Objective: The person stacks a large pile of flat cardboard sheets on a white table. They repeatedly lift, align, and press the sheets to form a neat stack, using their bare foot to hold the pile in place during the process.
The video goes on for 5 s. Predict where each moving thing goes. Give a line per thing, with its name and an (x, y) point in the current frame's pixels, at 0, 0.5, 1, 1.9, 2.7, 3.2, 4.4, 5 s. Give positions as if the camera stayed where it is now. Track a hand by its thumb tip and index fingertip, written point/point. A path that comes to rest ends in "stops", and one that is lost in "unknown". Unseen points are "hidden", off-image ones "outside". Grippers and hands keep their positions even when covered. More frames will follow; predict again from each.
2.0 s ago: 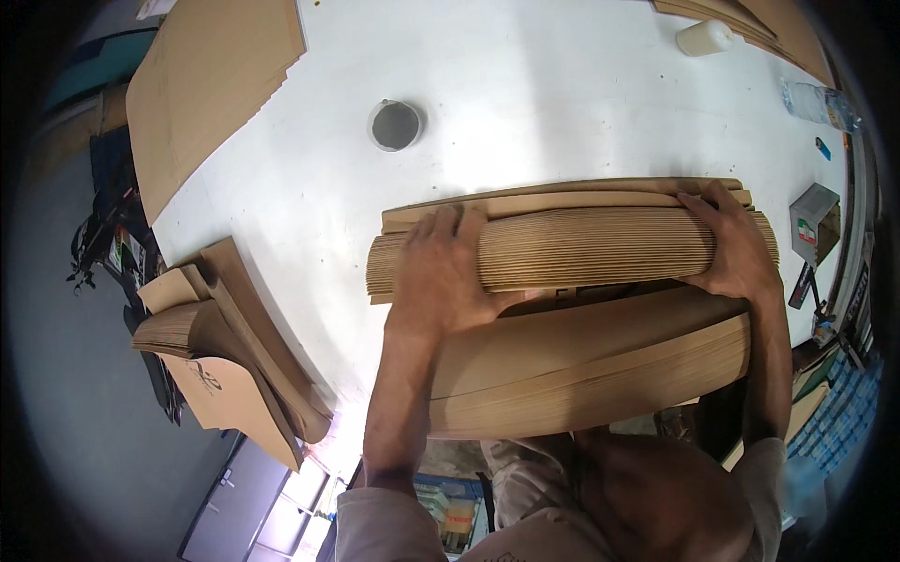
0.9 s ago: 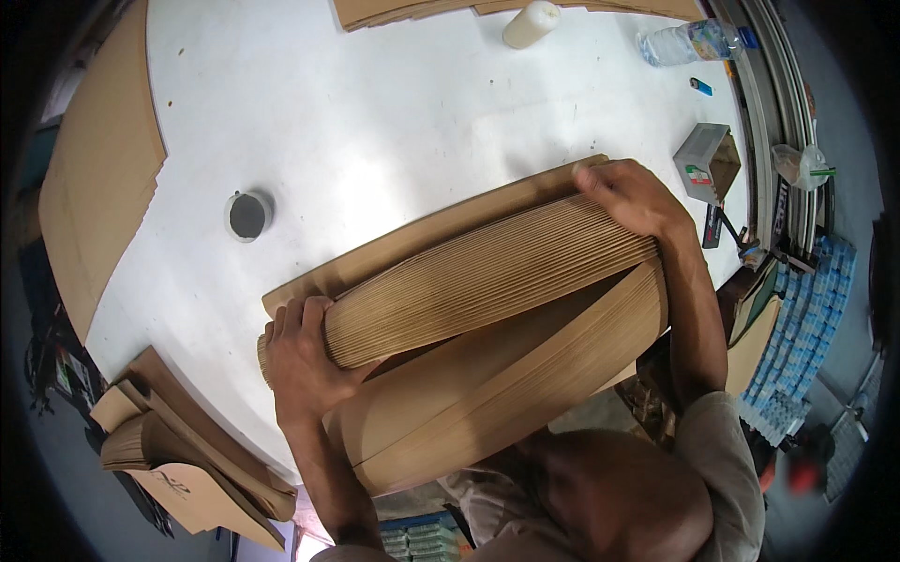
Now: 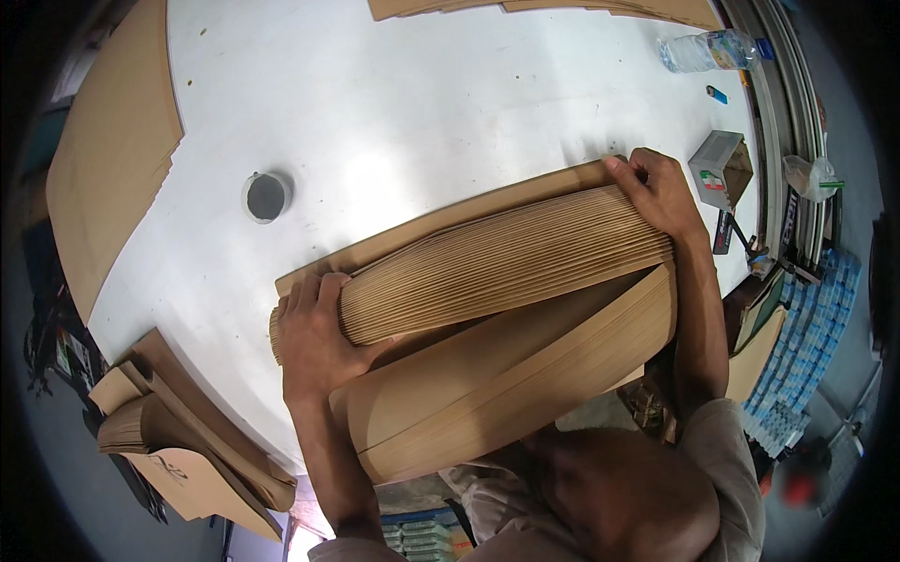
right hand: (609, 154)/(628, 177) (559, 184)/(574, 188) (556, 192)/(565, 182) (560, 196)/(571, 185) (561, 203)/(572, 173) (565, 206)/(576, 183) stops

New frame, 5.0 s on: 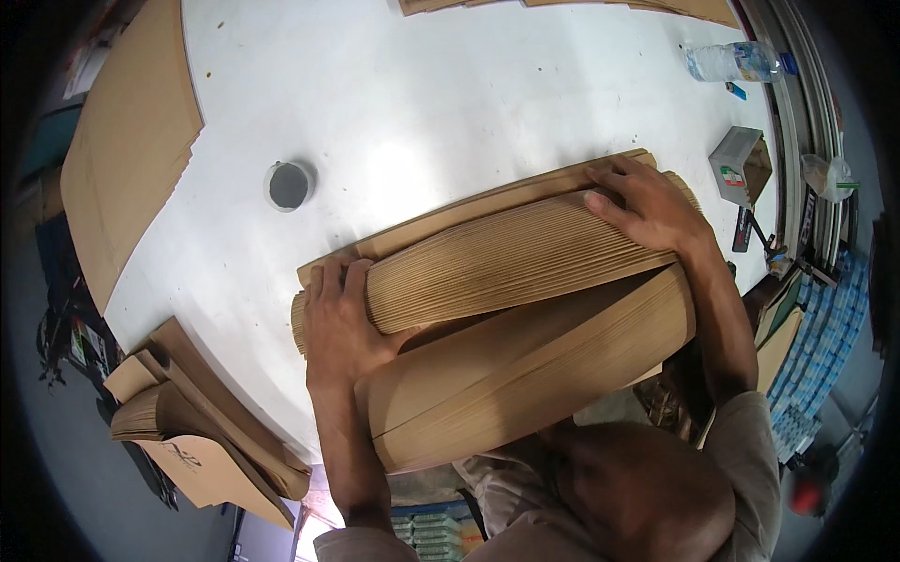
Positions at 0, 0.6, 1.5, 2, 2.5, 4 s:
left hand: (410, 323)/(367, 264) (413, 324)/(368, 262) (424, 322)/(367, 266) (418, 320)/(371, 267) (420, 325)/(370, 262) (409, 331)/(345, 261)
right hand: (587, 202)/(597, 175) (588, 212)/(605, 182) (580, 209)/(596, 174) (586, 212)/(602, 178) (580, 214)/(596, 177) (592, 231)/(611, 189)

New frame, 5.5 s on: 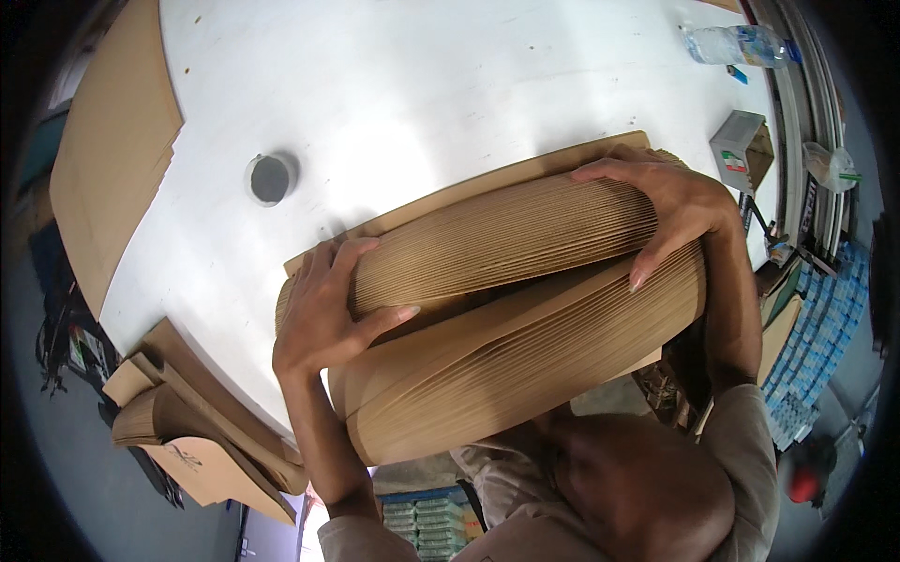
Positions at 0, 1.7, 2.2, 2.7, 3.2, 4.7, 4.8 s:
stack of brown printed cardboard sheets: (499, 281) (495, 293) (520, 290) (486, 301) (487, 294) (505, 288) (502, 290)
left hand: (413, 315)/(371, 239) (334, 254)/(320, 272) (453, 361)/(421, 299) (431, 279)/(404, 231) (448, 258)/(399, 228) (418, 243)/(382, 229) (415, 244)/(379, 229)
right hand: (642, 296)/(581, 173) (615, 147)/(642, 153) (590, 316)/(607, 261) (557, 233)/(549, 188) (526, 199)/(550, 191) (584, 173)/(589, 156) (600, 169)/(605, 153)

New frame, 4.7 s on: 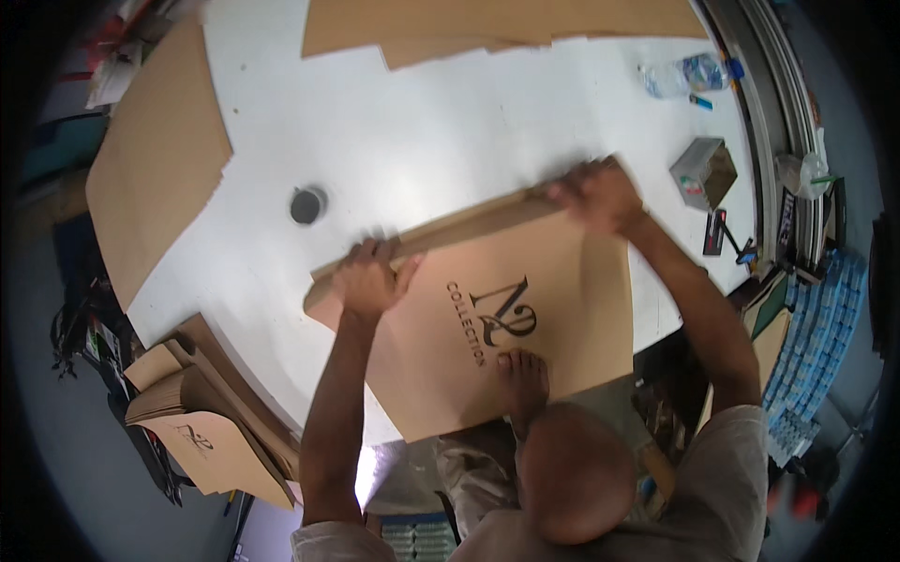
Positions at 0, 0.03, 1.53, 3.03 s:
left hand: (420, 255)/(393, 243) (418, 255)/(390, 243) (394, 223)/(381, 224) (356, 232)/(345, 247)
right hand: (560, 201)/(565, 187) (575, 197)/(581, 183) (455, 208)/(468, 202) (546, 180)/(570, 179)

